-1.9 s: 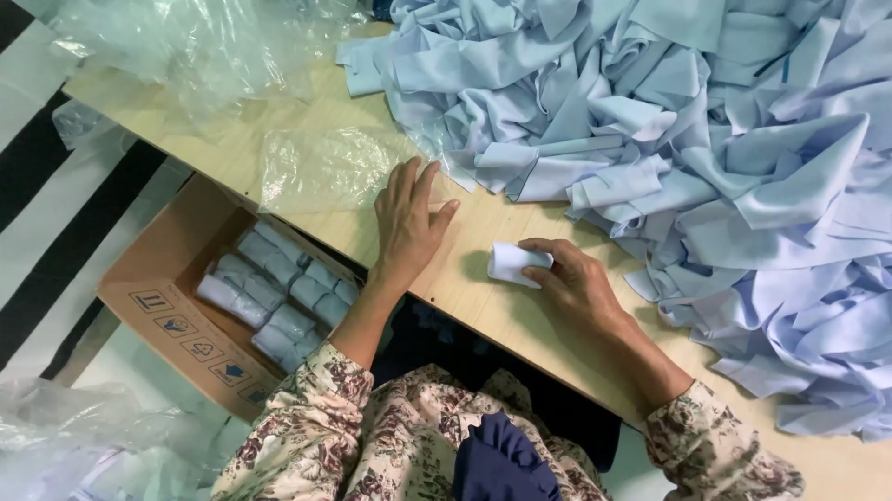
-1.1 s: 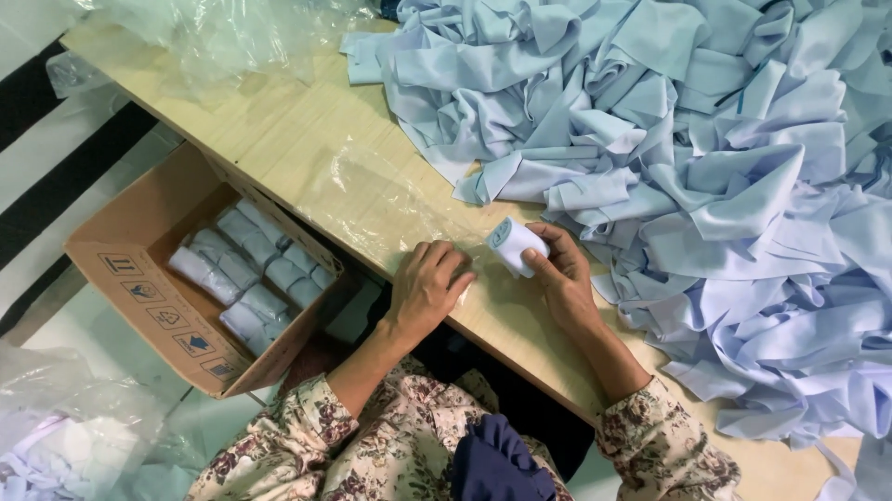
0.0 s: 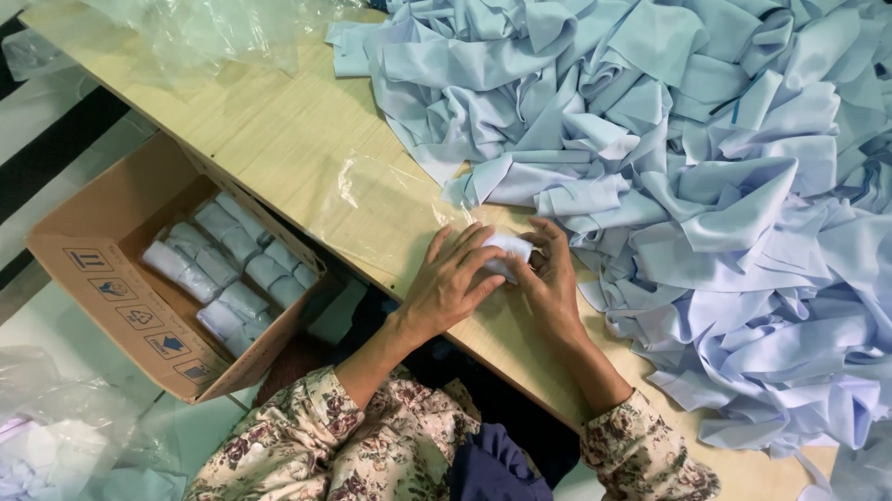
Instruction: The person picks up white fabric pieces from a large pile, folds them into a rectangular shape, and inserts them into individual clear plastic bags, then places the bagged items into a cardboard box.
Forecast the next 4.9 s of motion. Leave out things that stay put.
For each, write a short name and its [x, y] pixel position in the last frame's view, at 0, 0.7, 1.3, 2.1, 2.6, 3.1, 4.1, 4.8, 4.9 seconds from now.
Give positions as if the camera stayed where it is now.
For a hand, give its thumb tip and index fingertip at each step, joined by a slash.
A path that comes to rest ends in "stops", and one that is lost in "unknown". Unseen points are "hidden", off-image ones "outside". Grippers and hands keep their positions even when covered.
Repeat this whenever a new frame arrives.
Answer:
rolled white fabric bundle: [507, 253] [496, 243] [486, 234] [423, 218] [401, 214] [348, 192] [324, 141] stops
small clear plastic bag: [404, 223] [406, 230] [402, 236] [400, 244] [379, 238] [368, 228] [370, 227] [329, 186] [329, 186]
left hand: [506, 277]/[504, 254] [506, 308]/[509, 238] [505, 309]/[507, 238] [500, 307]/[502, 239] [420, 241]/[410, 205] [413, 242]/[416, 196] [392, 234]/[378, 175] [415, 167]/[430, 149] [472, 179]/[492, 161]
right hand: [516, 258]/[539, 220] [509, 266]/[532, 207] [502, 252]/[532, 211] [523, 208]/[507, 185] [481, 214]/[488, 176] [430, 189]/[430, 159] [451, 220]/[452, 176] [683, 244]/[664, 224] [714, 233]/[728, 210]

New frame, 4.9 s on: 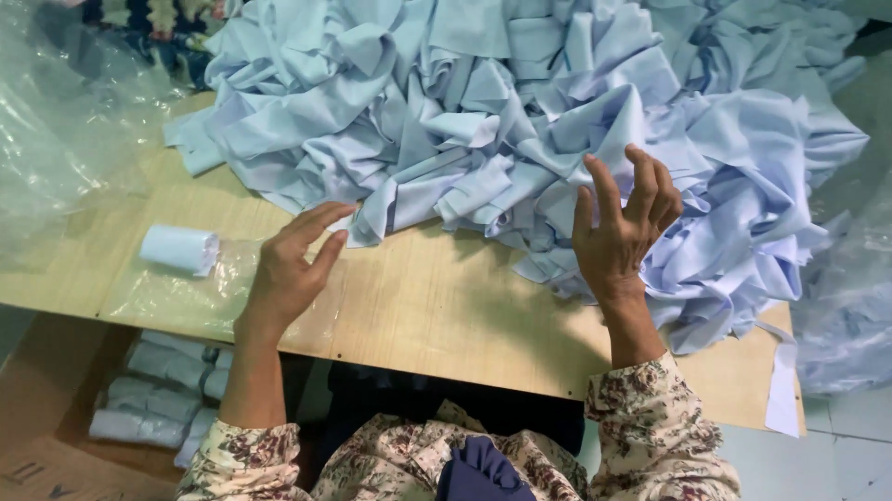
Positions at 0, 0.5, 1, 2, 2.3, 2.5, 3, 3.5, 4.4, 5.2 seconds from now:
long white fabric pieces: [608, 139] [558, 184] [492, 255] [434, 337] [460, 320] [456, 316] [462, 315] [462, 308] [469, 309] [477, 308]
left hand: [346, 232]/[356, 207] [517, 273]/[527, 221] [419, 344]/[423, 328] [345, 291]/[347, 286] [365, 261]/[361, 260] [359, 257]/[357, 246] [348, 274]/[355, 259] [369, 309]/[368, 295] [344, 327]/[367, 320] [372, 312]/[369, 290]
right hand: [587, 181]/[588, 157] [509, 254]/[500, 240] [541, 222]/[521, 210] [551, 366]/[542, 355] [563, 295]/[566, 289] [556, 285]/[559, 277] [567, 287]/[566, 276] [562, 332]/[567, 307] [574, 397]/[562, 403] [584, 349]/[597, 338]

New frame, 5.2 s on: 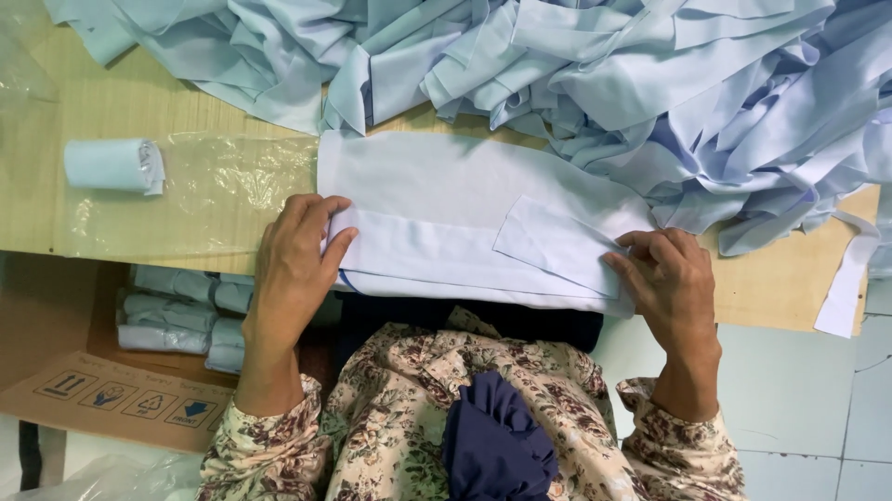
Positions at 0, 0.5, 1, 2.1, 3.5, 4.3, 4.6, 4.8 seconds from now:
left hand: [350, 232]/[344, 204] [340, 224]/[336, 210] [330, 226]/[333, 220] [368, 238]/[370, 227] [400, 267]/[392, 268] [405, 227]/[387, 236] [400, 219]/[380, 224] [394, 201]/[376, 201]
right hand: [607, 258]/[624, 244] [622, 238]/[629, 230] [553, 266]/[564, 250] [588, 273]/[588, 266] [567, 278]/[567, 275] [608, 261]/[606, 234] [616, 228]/[620, 205] [614, 220]/[620, 199]

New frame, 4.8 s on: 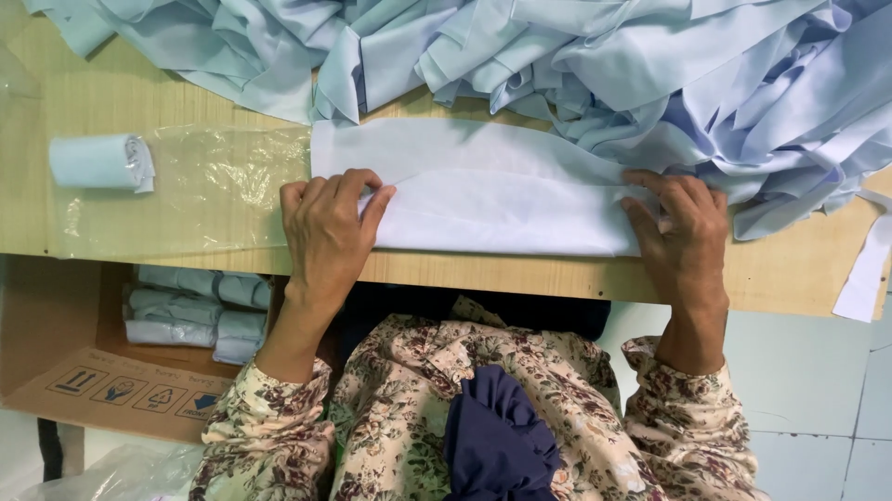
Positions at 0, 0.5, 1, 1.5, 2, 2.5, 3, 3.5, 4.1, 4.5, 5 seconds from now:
long white fabric pieces: [491, 192] [480, 187] [476, 194] [477, 220] [479, 224] [483, 226] [483, 226] [474, 222] [476, 225] [478, 225] [468, 225]
left hand: [391, 188]/[373, 189] [342, 132]/[344, 115] [335, 139]/[335, 135] [316, 217]/[329, 192] [300, 225]/[333, 222] [442, 239]/[463, 224] [553, 244]/[560, 242] [554, 241]/[553, 243] [548, 244]/[571, 230] [541, 239]/[590, 235] [544, 243]/[594, 234]
right hand: [624, 202]/[631, 179] [615, 180]/[626, 156] [637, 183]/[640, 180] [634, 227]/[634, 229] [635, 232]/[631, 232] [635, 234]/[632, 234] [638, 237]/[623, 233] [615, 222]/[610, 214] [621, 217]/[639, 186] [622, 228]/[637, 219] [611, 231]/[633, 176]

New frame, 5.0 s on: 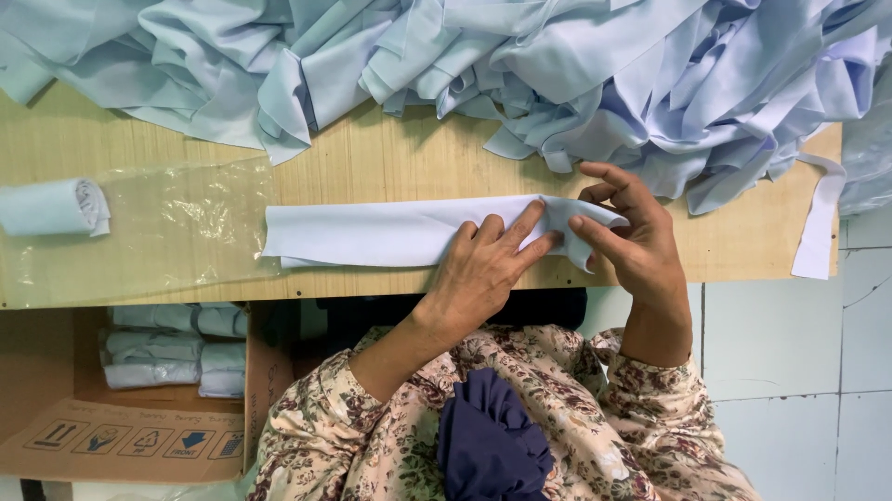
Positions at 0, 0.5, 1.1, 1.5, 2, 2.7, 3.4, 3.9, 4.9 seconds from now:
long white fabric pieces: [436, 231] [414, 233] [410, 232] [411, 233] [411, 233] [413, 232] [405, 234] [396, 235] [394, 235]
left hand: [513, 240]/[558, 226] [504, 243]/[537, 194] [508, 236]/[519, 218] [527, 255]/[520, 223] [522, 238]/[518, 232] [518, 239]/[513, 234] [514, 242]/[510, 240] [515, 224]/[496, 244] [502, 226]/[498, 199]
right hand: [574, 221]/[588, 167] [538, 213]/[556, 153] [568, 201]/[563, 153] [565, 201]/[562, 151] [559, 206]/[560, 155] [581, 211]/[581, 172] [522, 256]/[533, 221] [515, 255]/[532, 221] [502, 206]/[495, 193]

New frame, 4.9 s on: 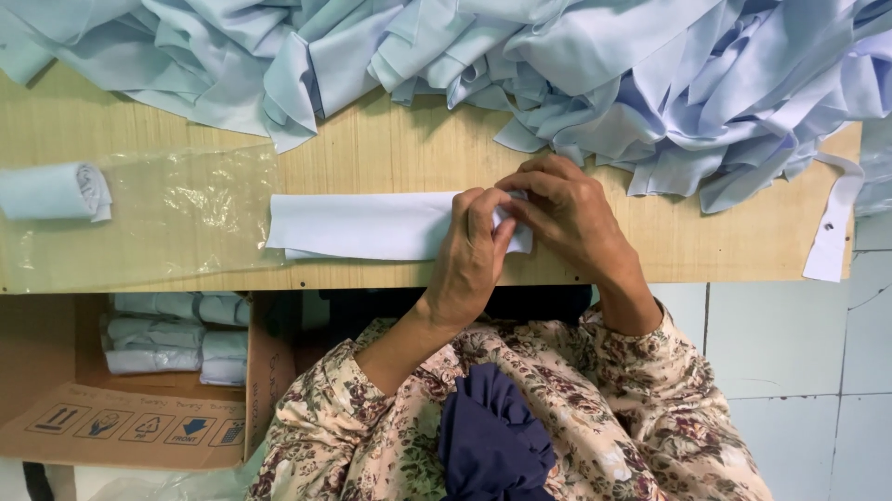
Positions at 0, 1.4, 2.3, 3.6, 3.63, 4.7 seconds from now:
long white fabric pieces: [400, 225] [435, 203] [436, 207] [424, 202] stops
left hand: [511, 219]/[508, 191] [499, 285]/[494, 268] [501, 307]/[494, 282] [471, 289]/[463, 254] [470, 288]/[464, 254] [462, 278]/[468, 267]
right hand: [511, 199]/[505, 185] [521, 281]/[519, 252] [520, 287]/[513, 255] [500, 251]/[519, 246] [499, 250]/[520, 247] [484, 244]/[519, 241]

